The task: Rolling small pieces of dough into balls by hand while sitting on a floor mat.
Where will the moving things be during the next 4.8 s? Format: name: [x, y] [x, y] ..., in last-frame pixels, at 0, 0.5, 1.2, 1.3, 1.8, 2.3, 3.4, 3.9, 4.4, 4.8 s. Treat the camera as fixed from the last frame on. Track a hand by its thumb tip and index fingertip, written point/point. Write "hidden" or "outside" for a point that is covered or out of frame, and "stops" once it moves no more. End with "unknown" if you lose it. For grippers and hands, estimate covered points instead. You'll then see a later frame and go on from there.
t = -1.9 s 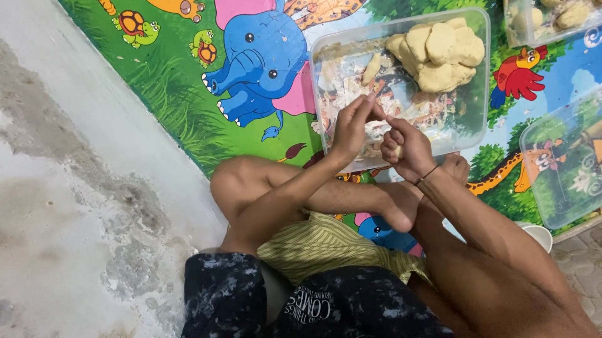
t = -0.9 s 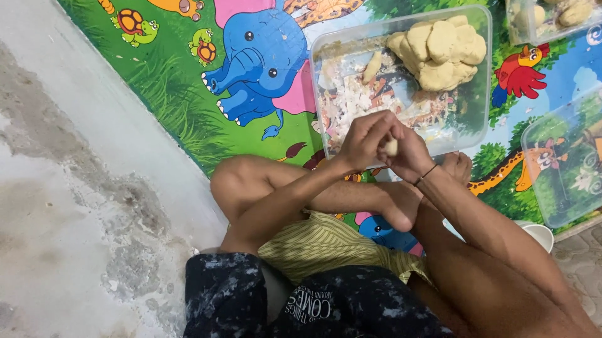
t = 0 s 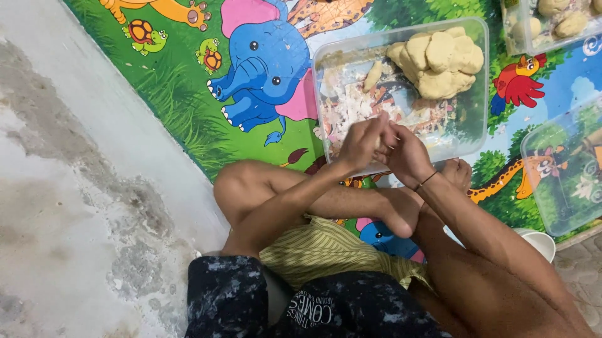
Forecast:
small round dough ball: [388, 138] [397, 143] [386, 150] [395, 149] [363, 126] [386, 142] [401, 148] [361, 131] [397, 155] [366, 126]
left hand: [387, 117]/[393, 143] [370, 104]/[384, 110] [405, 124]/[408, 134] [398, 122]/[406, 128] [359, 105]/[371, 121] [360, 98]/[398, 113] [361, 101]/[381, 126] [358, 102]/[363, 124] [375, 110]/[381, 138] [362, 108]/[372, 119]
right hand: [390, 124]/[384, 137] [396, 118]/[392, 135] [393, 121]/[379, 131] [395, 119]/[387, 134] [411, 113]/[399, 111] [392, 121]/[382, 125] [393, 120]/[400, 142] [412, 111]/[398, 112] [391, 121]/[402, 146] [401, 114]/[388, 114]

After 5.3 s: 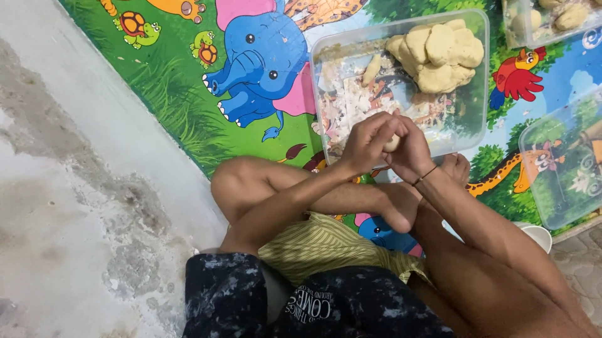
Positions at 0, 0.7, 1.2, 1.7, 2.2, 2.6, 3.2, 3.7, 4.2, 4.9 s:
small round dough ball: [391, 143] [361, 135] [399, 151] [357, 121] [392, 140] [376, 129] [386, 140] [376, 127] [383, 143] [365, 128]
left hand: [400, 119]/[405, 134] [361, 95]/[363, 127] [367, 99]/[388, 113] [353, 96]/[364, 119] [386, 116]/[402, 118] [361, 100]/[375, 105] [395, 114]/[410, 121] [359, 102]/[376, 110] [391, 114]/[401, 141] [362, 103]/[372, 125]
right hand: [395, 111]/[393, 133] [406, 109]/[392, 111] [394, 118]/[400, 141] [403, 110]/[388, 108] [393, 115]/[383, 125] [395, 110]/[376, 118] [396, 112]/[381, 120] [401, 109]/[384, 110] [397, 119]/[381, 131] [413, 108]/[395, 109]

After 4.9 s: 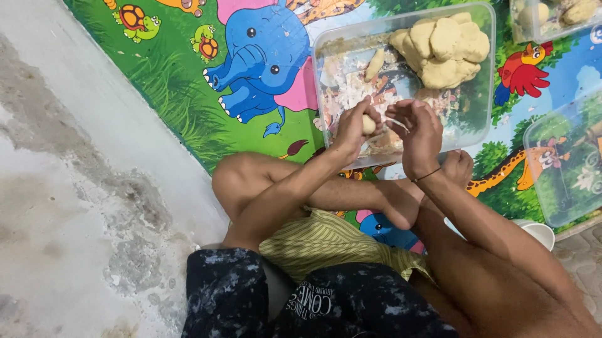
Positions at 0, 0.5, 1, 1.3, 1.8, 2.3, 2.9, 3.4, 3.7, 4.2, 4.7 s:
small round dough ball: [368, 124] [399, 137] [368, 122] [380, 126] [400, 133] [381, 126] [391, 127] [387, 136] [404, 147] stops
left hand: [365, 98]/[375, 120] [393, 107]/[405, 121] [367, 99]/[376, 118] [396, 112]/[397, 126] [368, 98]/[382, 108] [389, 105]/[395, 119] [370, 101]/[382, 107] [393, 101]/[399, 118] [369, 93]/[383, 108] [376, 96]/[371, 127] [370, 92]/[388, 111]
right hand: [417, 103]/[398, 104] [403, 113]/[393, 123] [409, 102]/[396, 104] [398, 115]/[393, 126] [401, 105]/[397, 122] [402, 113]/[394, 118] [411, 101]/[397, 106] [392, 114]/[389, 125] [398, 109]/[410, 136] [407, 107]/[396, 110] [401, 108]/[411, 133]

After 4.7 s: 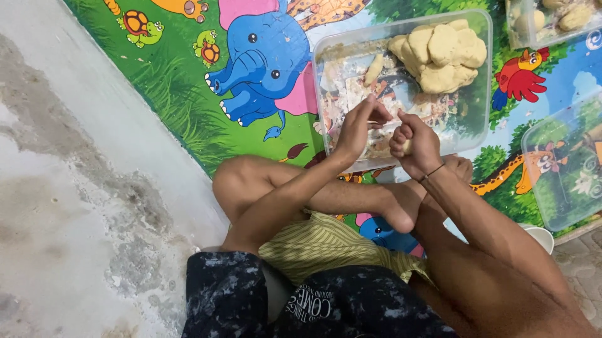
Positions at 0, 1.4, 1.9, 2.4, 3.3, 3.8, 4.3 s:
small round dough ball: [406, 146] [364, 132] [402, 142] [364, 124] [396, 131] [394, 131] [391, 131]
left hand: [371, 96]/[388, 115] [364, 96]/[365, 122] [372, 98]/[387, 116] [357, 100]/[373, 115] [372, 105]/[385, 113] [398, 116]/[398, 136] [370, 106]/[383, 118]
right hand: [401, 111]/[411, 136] [416, 107]/[404, 110] [401, 112]/[401, 134] [413, 109]/[399, 111] [406, 106]/[398, 121] [393, 119]/[380, 130] [405, 108]/[396, 117]

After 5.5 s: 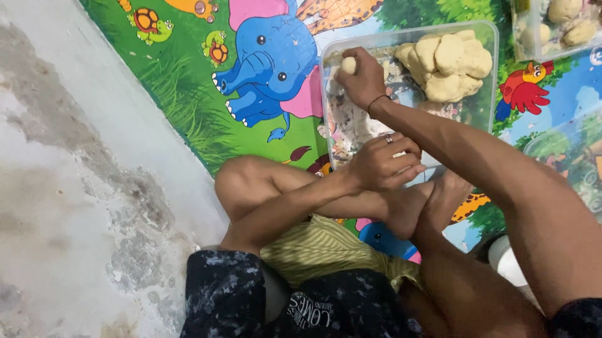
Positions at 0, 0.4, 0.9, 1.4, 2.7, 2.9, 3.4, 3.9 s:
small round dough ball: [349, 66] [333, 69] stops
small oblong dough piece: hidden hidden hidden hidden [386, 143] [380, 144] [374, 140] [379, 139]
left hand: [425, 166]/[414, 164] [422, 161]/[408, 162] [420, 158]/[410, 159] [423, 157]/[419, 154] [389, 109]/[407, 120] [387, 112]/[408, 127] [370, 114]/[399, 134] [395, 113]/[396, 127]
right hand: [340, 72]/[343, 55] [331, 78]/[327, 62] [336, 77]/[335, 53] [443, 59]/[473, 32] [387, 152]/[396, 138] [377, 156]/[385, 148] [382, 150]/[386, 147] [405, 129]/[409, 114]

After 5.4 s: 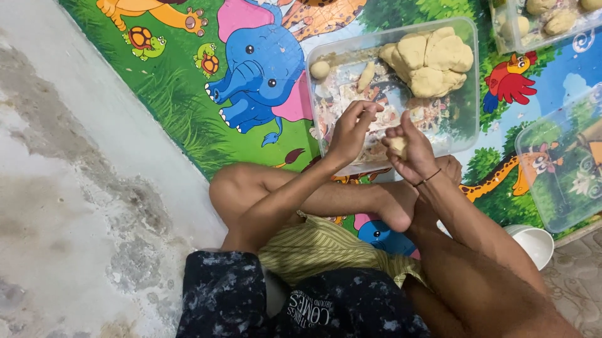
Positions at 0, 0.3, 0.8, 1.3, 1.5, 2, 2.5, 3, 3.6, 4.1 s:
small oblong dough piece: [398, 146] [384, 138] [361, 127] [375, 136] [380, 139] [394, 148] [396, 145] [399, 142] [384, 135] [371, 129]
left hand: [373, 107]/[382, 109] [378, 115]/[384, 116] [357, 103]/[373, 110] [355, 99]/[350, 132] [356, 101]/[351, 132] [381, 117]/[394, 115] [368, 108]/[373, 112] [371, 110]/[378, 116] [342, 95]/[351, 127] [366, 105]/[383, 121]
right hand: [406, 113]/[396, 134] [411, 112]/[413, 147] [408, 113]/[382, 112] [387, 124]/[373, 126] [382, 125]/[366, 132] [395, 121]/[378, 127] [387, 122]/[377, 134] [404, 112]/[395, 136] [399, 118]/[382, 120] [390, 115]/[373, 122]

